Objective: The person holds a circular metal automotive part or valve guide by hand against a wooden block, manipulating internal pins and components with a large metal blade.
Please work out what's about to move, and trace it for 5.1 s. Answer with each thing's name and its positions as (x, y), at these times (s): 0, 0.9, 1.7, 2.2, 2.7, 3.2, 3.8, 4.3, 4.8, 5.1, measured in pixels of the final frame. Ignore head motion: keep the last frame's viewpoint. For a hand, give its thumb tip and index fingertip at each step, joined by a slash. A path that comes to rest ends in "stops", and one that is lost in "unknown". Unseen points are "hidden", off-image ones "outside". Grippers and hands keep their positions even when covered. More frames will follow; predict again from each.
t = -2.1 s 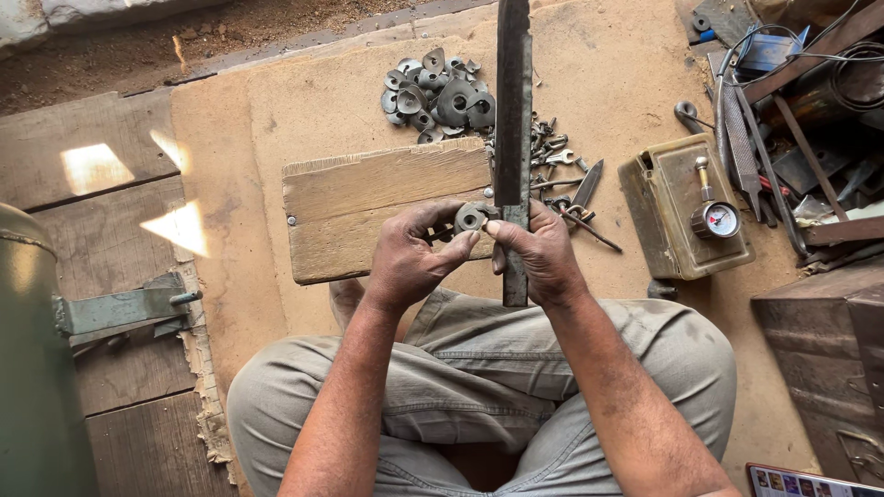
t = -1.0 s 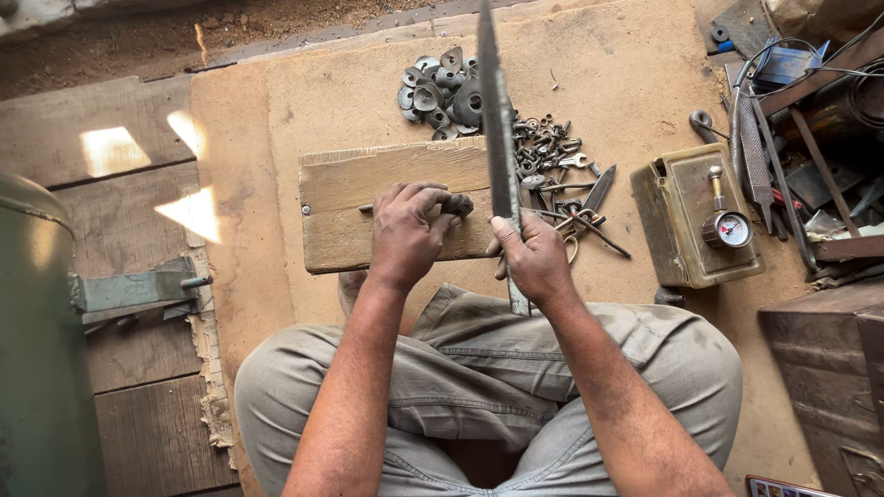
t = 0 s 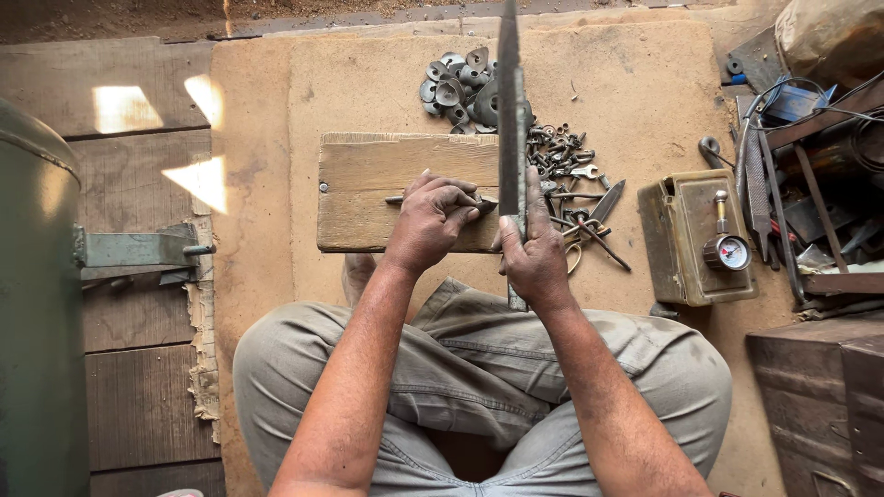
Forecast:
long metal file blade: (511, 149) (499, 177) (499, 259) (505, 292) (498, 250) (500, 219) (499, 188) (492, 199) (512, 306) (524, 277)
right hand: (505, 218)/(536, 162) (501, 230)/(522, 169) (499, 313)/(525, 256) (503, 344)/(529, 284) (504, 301)/(520, 239) (514, 270)/(522, 209) (502, 236)/(515, 176) (497, 244)/(513, 187) (514, 356)/(534, 297) (520, 320)/(546, 262)

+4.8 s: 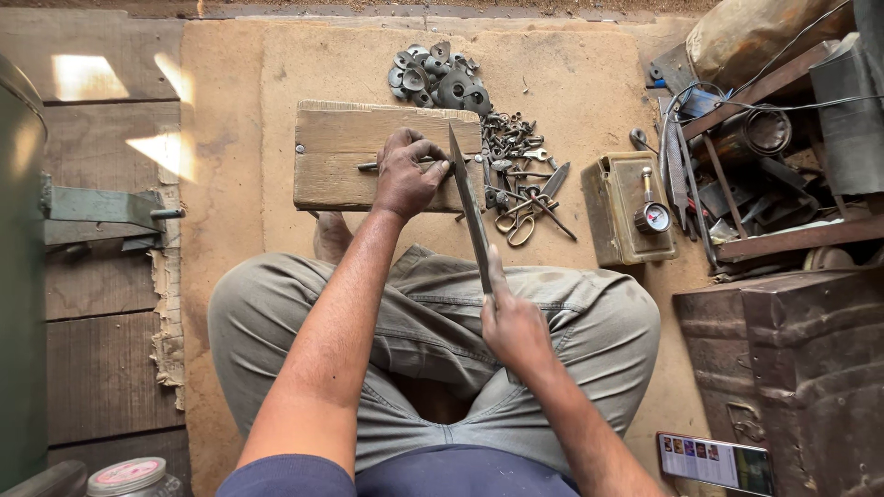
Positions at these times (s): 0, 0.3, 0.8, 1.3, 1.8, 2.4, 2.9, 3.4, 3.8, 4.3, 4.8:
long metal file blade: (482, 254) (492, 223) (467, 167) (462, 168) (456, 166) (450, 166) (452, 162) (450, 161) (439, 170) (444, 164) (438, 160)
round metal part with stem: (417, 164) (421, 164) (419, 164) (419, 166) (423, 173) (420, 170) (410, 165) (403, 156) (396, 157) (399, 164) (407, 172)
left hand: (446, 165)/(442, 163) (445, 167)/(442, 162) (444, 168)/(442, 165) (427, 164)/(432, 151) (421, 178)/(415, 169) (416, 179)/(411, 185) (403, 164)/(391, 153) (395, 145)/(382, 151) (382, 149)/(371, 157) (392, 157)/(384, 159) (406, 177)/(394, 183)
right hand: (486, 300)/(501, 244) (490, 262)/(511, 209) (462, 199)/(478, 157) (464, 196)/(469, 158) (462, 200)/(464, 157) (454, 206)/(468, 155) (452, 202)/(459, 165) (449, 202)/(452, 167) (439, 199)/(450, 160) (441, 198)/(453, 154) (441, 207)/(453, 156)

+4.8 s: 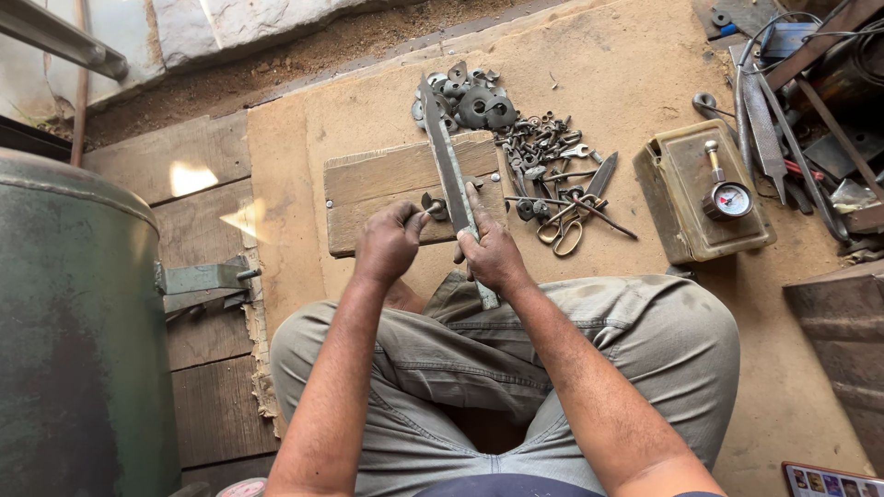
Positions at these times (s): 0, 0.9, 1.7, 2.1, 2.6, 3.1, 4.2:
long metal file blade: (456, 192) (451, 200) (445, 206) (461, 201) (455, 204) (454, 208) (435, 197)
round metal part with stem: (430, 208) (431, 217) (428, 219) (431, 211) (452, 212) (444, 224) (444, 218)
left hand: (427, 214)/(420, 221) (434, 234)/(422, 224) (429, 217)/(426, 209) (430, 212)/(424, 209) (438, 215)/(447, 225) (429, 207)/(433, 218) (425, 211)/(437, 212)
right hand: (464, 238)/(472, 184) (458, 244)/(469, 192) (451, 250)/(461, 190) (472, 241)/(479, 194) (490, 220)/(492, 199) (460, 225)/(461, 225) (443, 236)/(461, 181)

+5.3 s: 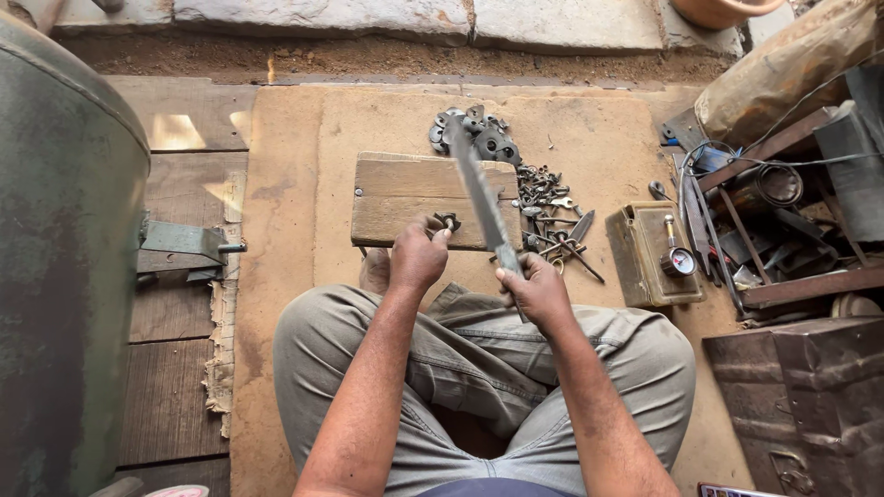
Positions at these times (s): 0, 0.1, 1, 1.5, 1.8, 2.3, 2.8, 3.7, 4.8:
long metal file blade: (490, 218) (501, 196) (464, 218) (465, 223) (467, 233) (465, 228) (460, 226) (462, 230) (470, 258)
round metal part with stem: (446, 224) (444, 224) (446, 225) (447, 224) (448, 233) (454, 235) (449, 234) (446, 242) (445, 243)
right hand: (498, 271)/(503, 271) (499, 271)/(506, 266) (468, 266)/(473, 267) (467, 269)/(471, 268) (467, 276)/(476, 273) (469, 280)/(478, 273) (468, 279)/(479, 273) (472, 274)/(479, 272) (484, 301)/(496, 302)

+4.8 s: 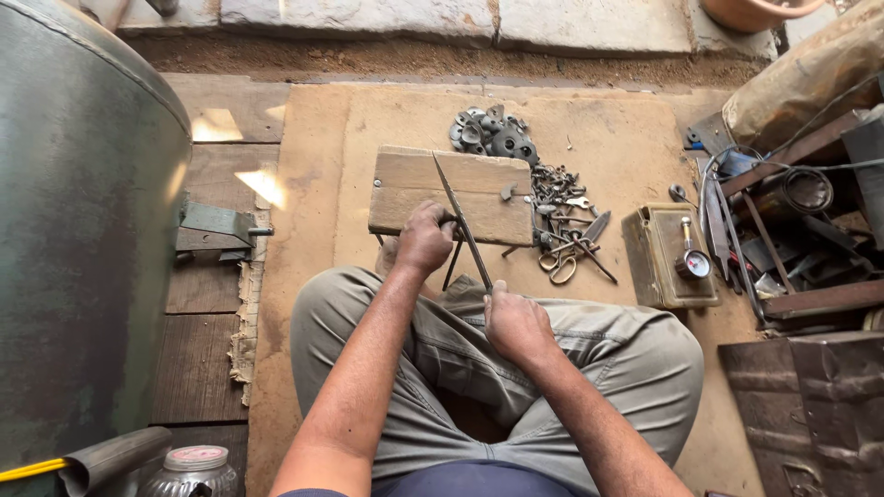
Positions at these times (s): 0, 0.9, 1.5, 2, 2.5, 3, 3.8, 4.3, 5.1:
long metal file blade: (477, 257) (469, 231) (469, 216) (472, 218) (471, 220) (471, 223) (475, 240) (468, 234) (490, 260)
left hand: (452, 224)/(448, 225) (454, 226)/(452, 224) (460, 218)/(457, 214) (466, 223)/(459, 218) (462, 244)/(456, 217) (460, 250)/(450, 211) (462, 245)/(446, 213) (458, 246)/(443, 211) (456, 251)/(441, 212)
right hand: (488, 298)/(501, 301) (477, 262)/(486, 267) (477, 251)/(486, 262) (477, 253)/(486, 214) (477, 256)/(486, 220) (476, 256)/(487, 252) (487, 278)/(492, 269) (483, 269)/(485, 262) (495, 277)/(501, 277)

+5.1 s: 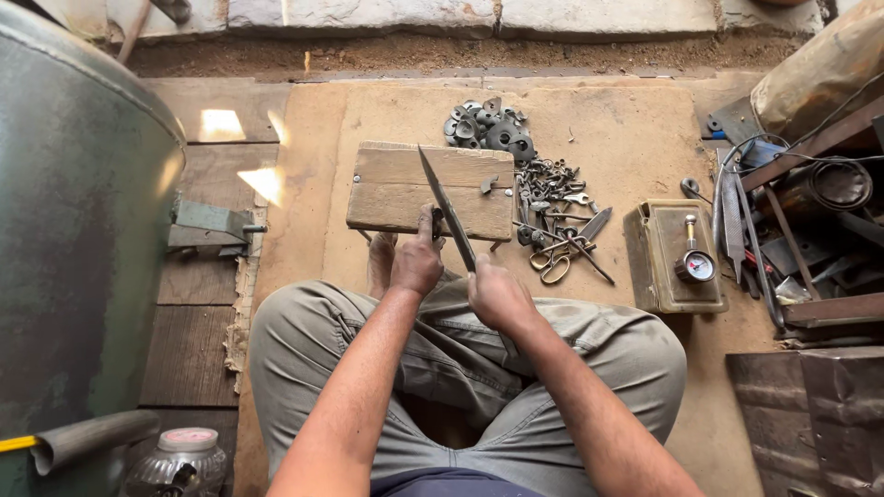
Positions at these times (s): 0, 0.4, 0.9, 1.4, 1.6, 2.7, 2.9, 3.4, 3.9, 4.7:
long metal file blade: (468, 255) (468, 252) (447, 220) (457, 254) (454, 242) (460, 254) (455, 239) (451, 225) stops
left hand: (441, 244)/(425, 205) (443, 246)/(426, 212) (445, 247)/(425, 212) (437, 247)/(421, 206) (441, 242)/(421, 205) (439, 247)/(414, 202) (440, 247)/(416, 202) (440, 243)/(415, 199) (433, 237)/(423, 211) (434, 227)/(431, 223)
right hand: (472, 274)/(481, 272) (470, 269)/(481, 270) (450, 239)/(462, 238) (458, 279)/(472, 278) (454, 262)/(467, 264) (457, 276)/(460, 280) (450, 258)/(453, 266) (446, 246)/(448, 251) (453, 246)/(459, 249) (453, 250)/(465, 252)

